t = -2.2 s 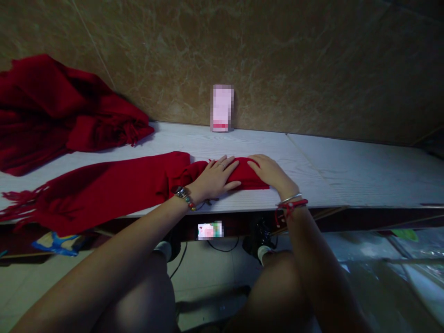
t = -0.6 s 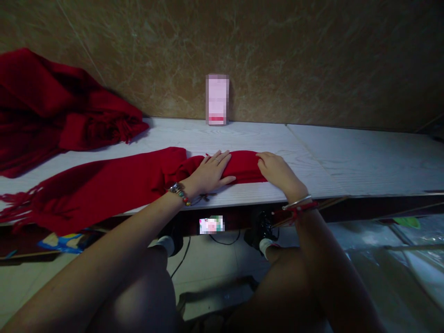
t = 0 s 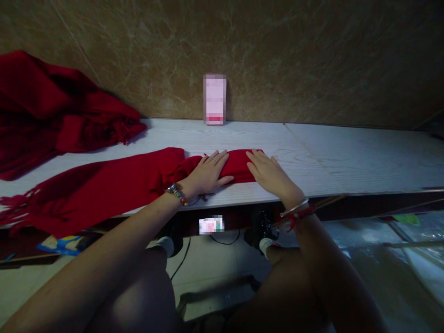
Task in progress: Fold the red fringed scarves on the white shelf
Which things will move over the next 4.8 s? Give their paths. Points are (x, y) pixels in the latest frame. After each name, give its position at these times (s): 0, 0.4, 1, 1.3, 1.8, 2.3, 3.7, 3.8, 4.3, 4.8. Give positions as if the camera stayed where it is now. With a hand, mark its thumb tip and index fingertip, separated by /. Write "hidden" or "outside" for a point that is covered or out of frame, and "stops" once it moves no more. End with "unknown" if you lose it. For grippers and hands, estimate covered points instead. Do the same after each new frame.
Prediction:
red fringed scarf: (135, 179) (133, 180) (134, 179) (136, 178) (139, 177) (147, 175) (181, 169) (184, 168) (188, 168) (190, 169)
right hand: (250, 163)/(245, 151) (250, 165)/(247, 153) (246, 166)/(240, 154) (247, 166)/(240, 155) (268, 164)/(261, 157) (265, 161)/(259, 150) (256, 169)/(253, 160) (258, 171)/(255, 162) (262, 173)/(255, 163) (232, 170)/(223, 161)

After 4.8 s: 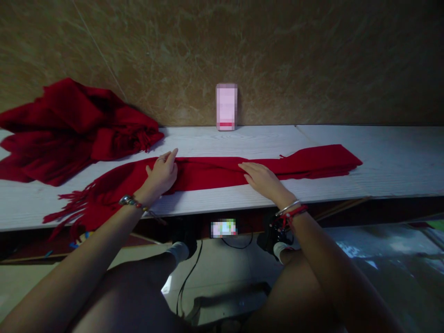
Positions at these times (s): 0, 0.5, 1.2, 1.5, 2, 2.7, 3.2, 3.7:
left hand: (175, 163)/(177, 150) (171, 167)/(169, 156) (150, 153)/(151, 152) (161, 169)/(161, 157) (158, 175)/(155, 167) (145, 168)/(147, 166) (153, 175)/(147, 161) (139, 171)/(142, 164)
right hand: (246, 174)/(236, 165) (256, 169)/(242, 165) (255, 165)/(246, 163) (256, 169)/(246, 167) (256, 172)/(246, 166) (256, 170)/(245, 165) (253, 174)/(242, 167) (256, 171)/(244, 165)

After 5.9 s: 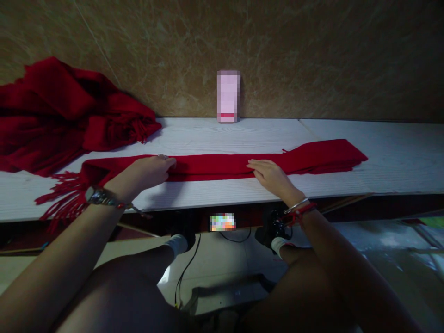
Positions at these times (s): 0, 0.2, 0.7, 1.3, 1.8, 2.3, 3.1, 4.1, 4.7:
left hand: (163, 171)/(171, 170) (164, 172)/(171, 169) (174, 170)/(179, 169) (170, 179)/(177, 180) (179, 177)/(182, 177) (178, 180)/(182, 180) (175, 173)/(186, 174) (172, 179)/(184, 179) (171, 181)/(184, 181)

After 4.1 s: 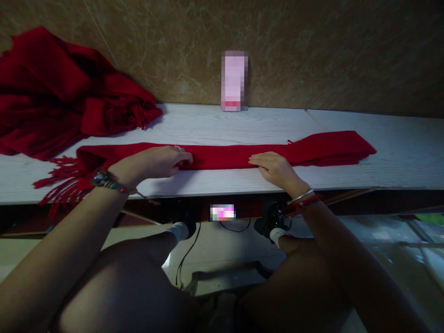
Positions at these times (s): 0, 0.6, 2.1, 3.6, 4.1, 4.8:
left hand: (175, 167)/(187, 168) (174, 169)/(186, 169) (213, 167)/(218, 154) (188, 164)/(208, 153) (177, 141)/(187, 133) (165, 156)/(175, 152)
right hand: (259, 164)/(244, 164) (258, 165)/(245, 165) (248, 156)/(242, 146) (243, 166)/(226, 162) (247, 156)/(232, 148) (248, 161)/(236, 164)

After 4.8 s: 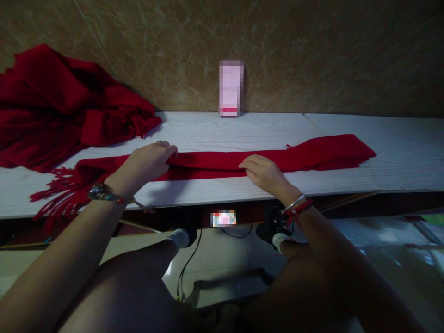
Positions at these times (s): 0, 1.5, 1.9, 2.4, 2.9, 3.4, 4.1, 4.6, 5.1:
left hand: (164, 165)/(175, 160) (207, 172)/(209, 160) (220, 180)/(223, 164) (238, 189)/(237, 167) (246, 185)/(242, 167) (241, 176)/(239, 160) stops
right hand: (247, 168)/(235, 171) (246, 175)/(238, 179) (251, 166)/(244, 158) (253, 171)/(247, 158) (276, 161)/(270, 147) (266, 166)/(260, 154) (254, 164)/(250, 152) (269, 163)/(264, 153) (284, 160)/(281, 150)

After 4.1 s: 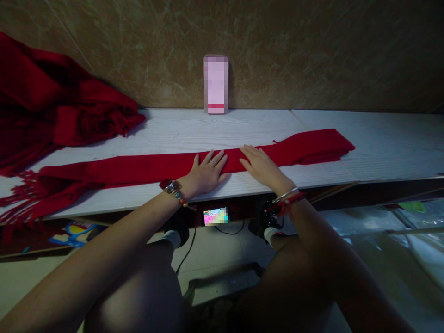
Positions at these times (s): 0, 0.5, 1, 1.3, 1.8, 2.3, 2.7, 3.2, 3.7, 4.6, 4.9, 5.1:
right hand: (241, 160)/(237, 149) (255, 159)/(251, 149) (271, 155)/(268, 145) (249, 157)/(247, 145) (246, 162)/(241, 150) (246, 162)/(242, 150) (246, 162)/(243, 150) (246, 162)/(242, 151) (247, 162)/(243, 151) (234, 158)/(232, 147) (234, 162)/(228, 151) (249, 160)/(245, 149)

